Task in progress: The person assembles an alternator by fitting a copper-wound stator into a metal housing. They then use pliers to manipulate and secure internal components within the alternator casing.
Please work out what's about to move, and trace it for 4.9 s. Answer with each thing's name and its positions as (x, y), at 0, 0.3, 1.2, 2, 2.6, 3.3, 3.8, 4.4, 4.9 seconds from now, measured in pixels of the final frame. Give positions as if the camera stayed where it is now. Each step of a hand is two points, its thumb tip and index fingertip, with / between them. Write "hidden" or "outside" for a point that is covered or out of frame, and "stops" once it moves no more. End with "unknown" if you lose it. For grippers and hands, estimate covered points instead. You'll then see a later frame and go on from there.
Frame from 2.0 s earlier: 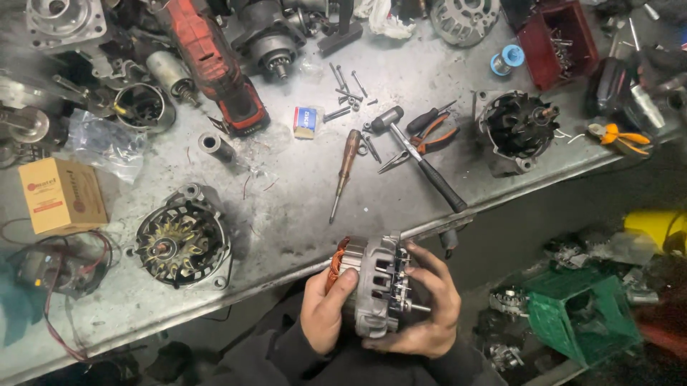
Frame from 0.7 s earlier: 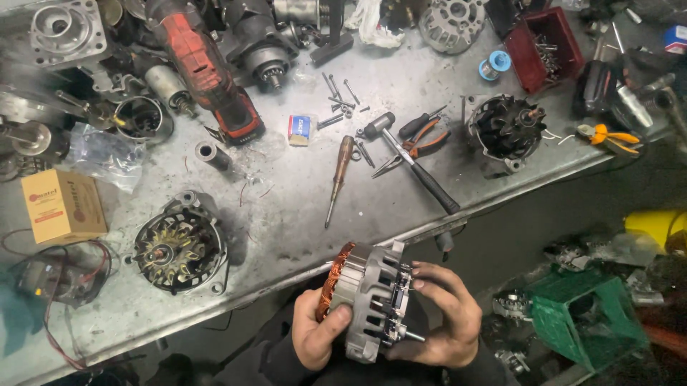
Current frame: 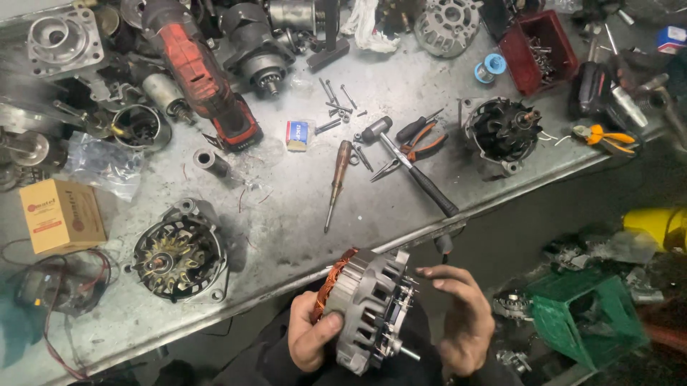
alternator housing with copper-wound stator: (367, 309) (363, 316) (363, 310) (355, 300) (356, 301) (364, 332) (371, 328) (367, 327) (367, 321)
left hand: (335, 317)/(360, 304) (318, 309)/(354, 289) (324, 270)/(349, 267) (321, 265)/(345, 266) (320, 252)/(351, 257) (332, 260)/(357, 266) (316, 282)/(334, 289) (338, 266)/(360, 277) (345, 264)/(366, 277)
right hand: (419, 355)/(433, 289) (427, 300)/(433, 279) (411, 306)/(378, 261) (413, 311)/(392, 278) (406, 319)/(407, 289) (423, 311)/(428, 264) (401, 331)/(392, 277) (399, 331)/(383, 279) (393, 333)/(382, 276)

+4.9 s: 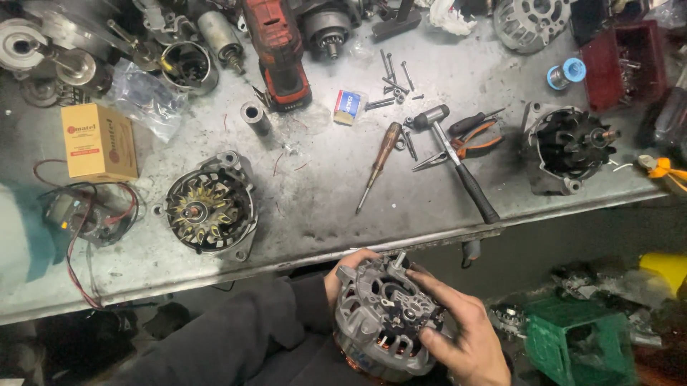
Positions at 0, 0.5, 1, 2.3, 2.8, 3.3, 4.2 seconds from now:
alternator housing with copper-wound stator: (389, 316) (391, 307) (401, 301) (388, 286) (380, 285) (374, 296) (373, 305)
needle-nose pliers with orange and black handles: (459, 148) (459, 148) (459, 148) (465, 149) (480, 136) (514, 252) (459, 339)
left hand: (372, 254)/(391, 271) (366, 250)/(391, 269) (372, 242)/(404, 264) (350, 245)/(367, 247) (341, 238)/(359, 243) (334, 251)/(357, 260) (339, 271)/(357, 274)
right hand: (422, 337)/(416, 277) (433, 307)/(408, 263) (446, 302)/(418, 259) (464, 149)/(459, 127) (489, 145)/(486, 126) (506, 262)/(504, 216) (496, 366)/(486, 315)

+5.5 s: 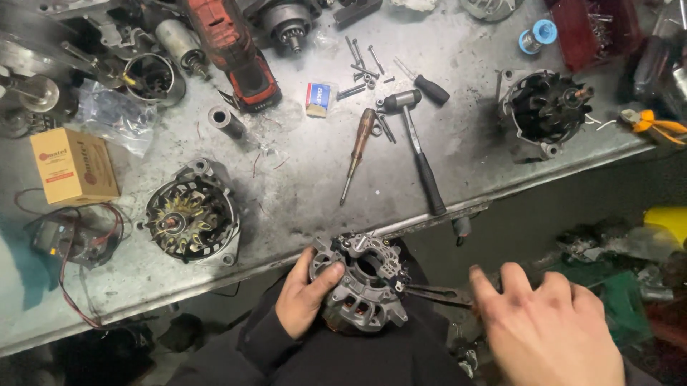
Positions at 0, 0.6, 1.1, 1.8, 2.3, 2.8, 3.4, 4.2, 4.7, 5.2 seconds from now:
alternator housing with copper-wound stator: (360, 281) (357, 279) (362, 280) (361, 279) (348, 280) (347, 283) (343, 282) (344, 288) (346, 283) (351, 285)
needle-nose pliers with orange and black handles: (456, 298) (445, 302) (459, 311) (415, 247) (450, 290) (431, 305) (429, 312) (443, 300) (449, 299) (415, 277)
left hand: (336, 266)/(339, 248) (323, 253)/(316, 248) (328, 248)/(336, 242) (334, 243)/(353, 245) (315, 239)/(342, 246) (311, 243)/(330, 247) (305, 253)/(332, 255) (308, 267)/(329, 243) (308, 250)/(336, 254) (318, 245)/(343, 249)
right hand: (503, 317)/(483, 271) (483, 345)/(466, 283) (478, 342)/(468, 294) (395, 282)/(405, 255) (465, 315)/(460, 272) (461, 332)/(443, 283) (451, 339)/(450, 296) (480, 325)/(480, 298) (491, 333)/(473, 280) (407, 295)/(411, 266)

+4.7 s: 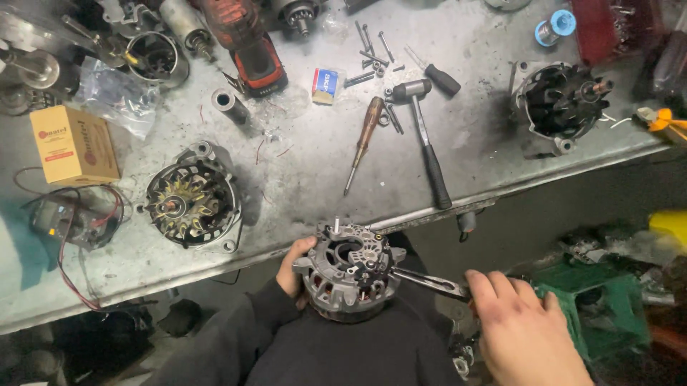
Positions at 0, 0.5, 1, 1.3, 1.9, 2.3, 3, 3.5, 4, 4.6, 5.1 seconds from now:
alternator housing with copper-wound stator: (349, 272) (353, 274) (350, 273) (351, 274) (345, 273) (344, 273) stops
needle-nose pliers with orange and black handles: (453, 291) (420, 268) (395, 258) (394, 259) (430, 237) (424, 235) (422, 279) (431, 289) (427, 281) (429, 284) (434, 276)
left hand: (312, 238)/(339, 243) (321, 233)/(347, 239) (319, 232)/(338, 240) (317, 233)/(337, 242) (304, 226)/(333, 230) (301, 219)/(330, 223) (303, 251)/(328, 254) (303, 249)/(328, 253) (307, 254)/(331, 259) (313, 220)/(341, 229) unknown
right hand: (494, 326)/(478, 273) (411, 285)/(417, 256) (388, 275)/(387, 239) (389, 278)/(387, 243) (418, 262)/(421, 239) (412, 259)/(409, 234) (440, 306)/(428, 259) (468, 321)/(453, 268) (475, 312)/(451, 260) (469, 307)/(454, 265) (482, 302)/(465, 260)

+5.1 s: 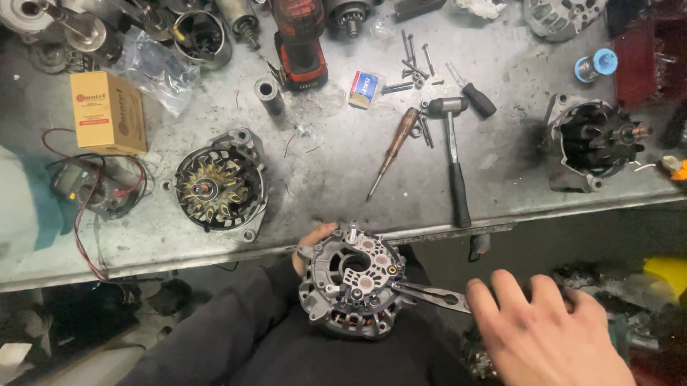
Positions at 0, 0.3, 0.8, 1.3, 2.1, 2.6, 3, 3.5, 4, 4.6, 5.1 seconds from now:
alternator housing with copper-wound stator: (351, 281) (351, 283) (352, 283) (352, 281) (347, 289) (344, 290) (348, 286) (344, 292) (334, 290) (344, 285) (347, 290)
needle-nose pliers with orange and black handles: (453, 300) (448, 299) (443, 295) (454, 277) (439, 295) (435, 312) (440, 313) (431, 330) (441, 314) (430, 312) (440, 316)
right hand: (500, 333)/(487, 289) (497, 328)/(490, 294) (492, 319)/(491, 297) (454, 310)/(450, 266) (448, 321)/(449, 280) (466, 340)/(453, 291) (478, 351)/(464, 302) (475, 347)/(461, 310) (485, 348)/(467, 298) (466, 352)/(452, 296) (480, 348)/(467, 300)

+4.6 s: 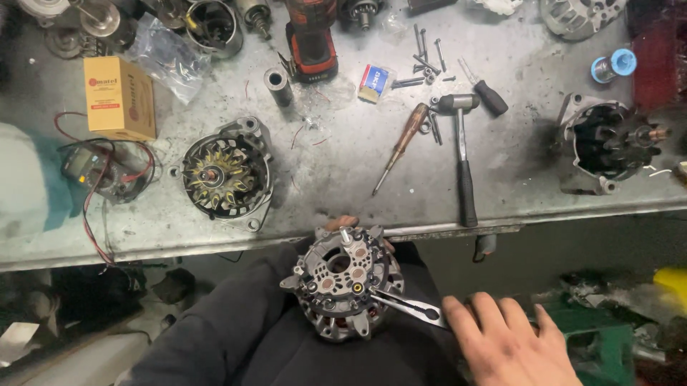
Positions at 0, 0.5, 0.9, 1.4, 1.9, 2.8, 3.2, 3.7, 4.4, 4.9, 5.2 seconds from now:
alternator housing with copper-wound stator: (343, 283) (346, 288) (348, 292) (350, 298) (344, 292) (335, 297) (336, 302) (344, 305) (349, 296) (339, 304) (340, 301)
needle-nose pliers with orange and black handles: (429, 313) (440, 317) (445, 323) (448, 329) (456, 314) (442, 267) (420, 275) (420, 259) (454, 261) (423, 268) (417, 263)
left hand: (334, 252)/(352, 262) (356, 224)/(378, 237) unknown
right hand: (465, 355)/(453, 297) (479, 351)/(467, 302) (497, 353)/(493, 319) (512, 352)/(510, 339) (503, 362)/(488, 301) (412, 296)/(425, 269) (393, 303)/(404, 275) (390, 306)/(401, 261) (420, 285)/(429, 267) (400, 289)/(405, 275) (396, 285)/(400, 269)

